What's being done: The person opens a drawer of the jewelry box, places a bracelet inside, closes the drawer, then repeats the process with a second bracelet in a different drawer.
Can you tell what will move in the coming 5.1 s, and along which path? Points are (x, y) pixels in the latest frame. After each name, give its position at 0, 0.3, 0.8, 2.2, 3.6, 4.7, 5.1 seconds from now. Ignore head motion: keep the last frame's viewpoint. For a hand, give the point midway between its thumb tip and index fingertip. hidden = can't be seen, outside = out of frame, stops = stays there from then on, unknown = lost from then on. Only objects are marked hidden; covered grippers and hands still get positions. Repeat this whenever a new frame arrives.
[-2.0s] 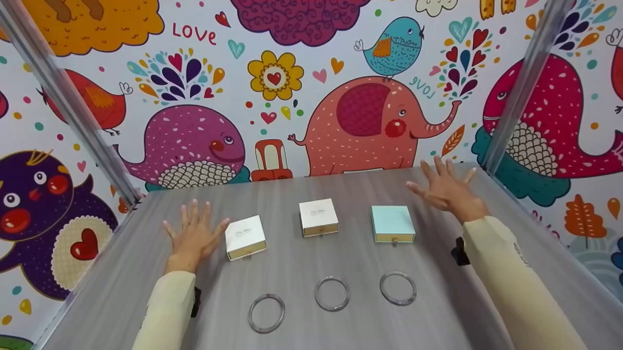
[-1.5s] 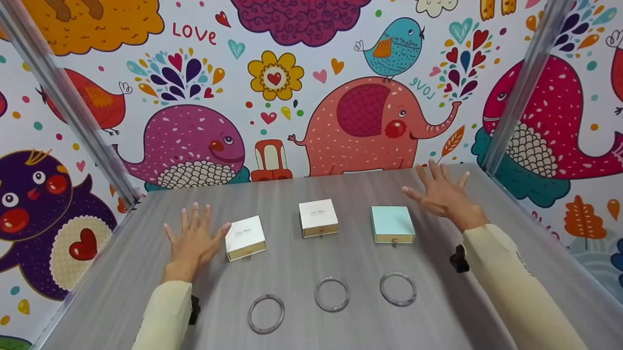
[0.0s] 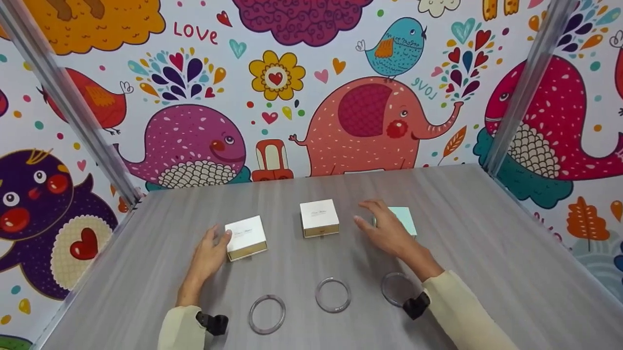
right hand: (355, 217) (337, 226) (310, 236) (250, 260) (247, 262) (248, 267) (250, 271)

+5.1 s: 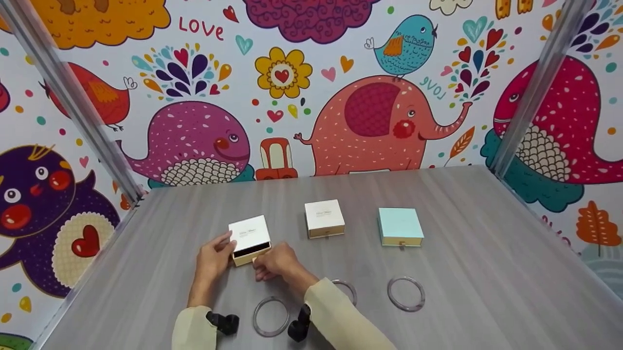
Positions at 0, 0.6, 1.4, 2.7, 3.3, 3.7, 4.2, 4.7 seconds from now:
drawer of white jewelry box: (250, 257) (250, 261) (252, 271) (252, 275) stops
right hand: (254, 271) (253, 277) (255, 288) (258, 288) (271, 301) (281, 311) (288, 315) (290, 312)

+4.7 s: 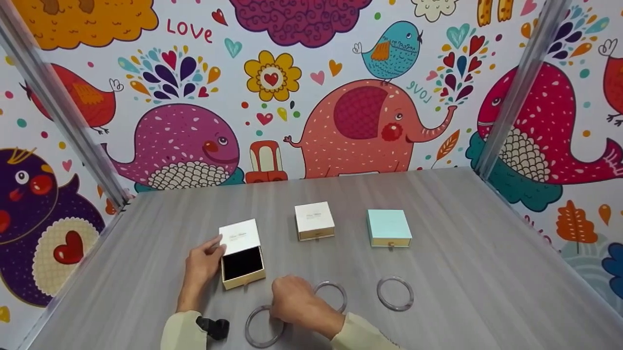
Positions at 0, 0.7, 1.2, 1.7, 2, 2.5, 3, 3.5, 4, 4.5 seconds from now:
translucent gray bangle bracelet: (264, 326) (259, 319) (255, 302) (249, 285) (245, 274) (243, 268) (241, 268) stops
right hand: (280, 314) (273, 313) (270, 296) (265, 280) (264, 271) (261, 265) (257, 263) (255, 260) stops

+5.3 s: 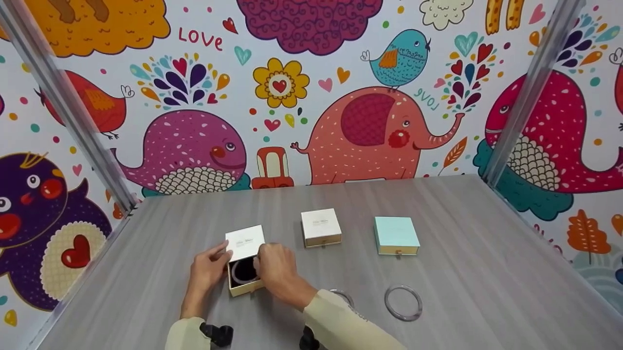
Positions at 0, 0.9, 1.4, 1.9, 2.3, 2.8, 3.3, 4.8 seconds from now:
drawer of white jewelry box: (247, 287) (247, 287) (248, 286) (248, 286) (249, 286) (248, 285) (248, 283) (247, 274)
right hand: (260, 266) (253, 297) (248, 303) (246, 300) (247, 300) (247, 299) (246, 295) (248, 288)

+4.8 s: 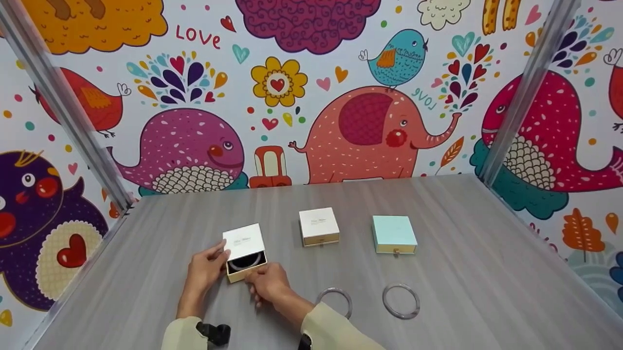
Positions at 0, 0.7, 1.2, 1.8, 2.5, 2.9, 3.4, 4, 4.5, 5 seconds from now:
drawer of white jewelry box: (245, 273) (244, 268) (244, 264) (244, 261) stops
left hand: (226, 250) (226, 251) (226, 251) (226, 251) (226, 251) (226, 251) (224, 251) (233, 248) (275, 241) (295, 232)
right hand: (246, 287) (246, 280) (245, 276) (245, 271) (246, 271) (247, 273) (250, 281) (277, 270) (306, 264) (319, 258)

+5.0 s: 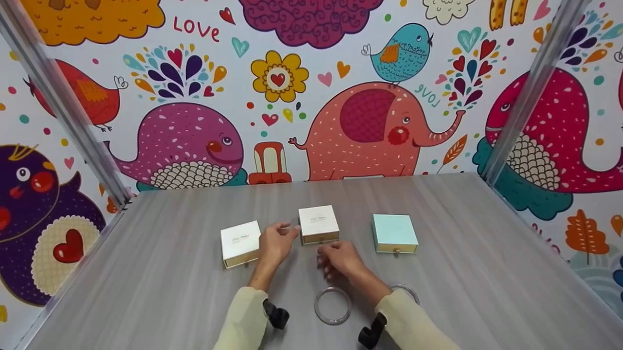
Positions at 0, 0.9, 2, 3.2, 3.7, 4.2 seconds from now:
drawer of pale pink jewelry box: (320, 237) (320, 237) (319, 239) (319, 242) (320, 246) (319, 251)
left hand: (294, 230) (303, 228) stops

